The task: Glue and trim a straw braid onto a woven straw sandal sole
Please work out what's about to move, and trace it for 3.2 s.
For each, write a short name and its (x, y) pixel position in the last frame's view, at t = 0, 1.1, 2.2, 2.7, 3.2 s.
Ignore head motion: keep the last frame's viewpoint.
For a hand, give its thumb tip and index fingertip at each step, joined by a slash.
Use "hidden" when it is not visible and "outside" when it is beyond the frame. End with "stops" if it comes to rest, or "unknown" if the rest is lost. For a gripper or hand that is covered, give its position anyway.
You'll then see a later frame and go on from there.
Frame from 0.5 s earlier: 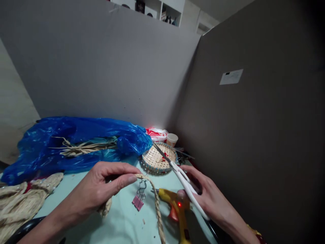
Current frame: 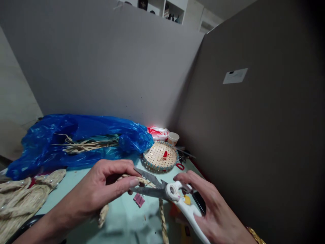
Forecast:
white-handled scissors: (175, 194) (175, 201) (176, 169) (165, 162) (175, 165)
woven straw sandal sole: (104, 214) (101, 226) (109, 193) (124, 202) (134, 223)
straw braid: (162, 213) (168, 227) (151, 218) (152, 224) (179, 242)
left hand: (141, 177)/(144, 189) (146, 193)/(140, 206) (137, 162)/(136, 170) (146, 171)/(146, 180) (146, 214)/(145, 204)
right hand: (184, 208)/(177, 189) (190, 207)/(173, 189) (176, 176)/(176, 169) (162, 172)/(161, 161) (166, 182)/(161, 183)

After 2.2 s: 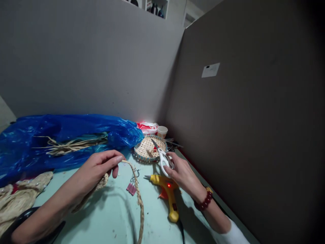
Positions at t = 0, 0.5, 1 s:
white-handled scissors: (162, 158) (152, 152) (161, 154)
woven straw sandal sole: (99, 185) (114, 190) (125, 207)
straw braid: (140, 200) (141, 204) (163, 214)
left hand: (125, 155)/(125, 163) (133, 161)/(134, 170) (136, 197)/(135, 190)
right hand: (163, 164)/(164, 158) (150, 162)/(149, 152) (152, 169)/(148, 171)

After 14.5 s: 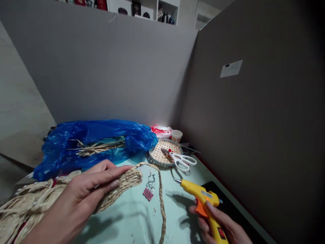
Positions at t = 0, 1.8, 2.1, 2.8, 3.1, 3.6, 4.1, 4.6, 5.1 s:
woven straw sandal sole: (118, 188) hidden hidden hidden (142, 201) (147, 206) (144, 213) (145, 216) (144, 219)
straw braid: (162, 200) (160, 190) (160, 190) (158, 190) (159, 184) (158, 184) (153, 189) (154, 191) (157, 192)

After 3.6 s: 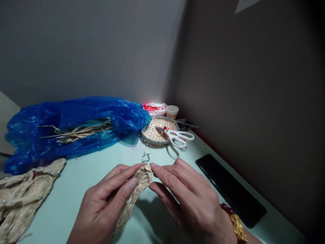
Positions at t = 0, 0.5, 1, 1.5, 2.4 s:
woven straw sandal sole: (133, 195) (129, 204) (131, 206) (133, 207) (135, 210)
straw braid: (148, 168) (142, 174) (143, 175) (147, 175) (152, 180)
left hand: (141, 176)/(144, 166) (143, 175)/(143, 171) (144, 176)/(142, 172) (147, 178)/(144, 174) (154, 185)/(146, 176)
right hand: (155, 183)/(151, 167) (155, 189)/(146, 173) (155, 188)/(145, 174) (159, 183)/(149, 179) (159, 178)/(154, 178)

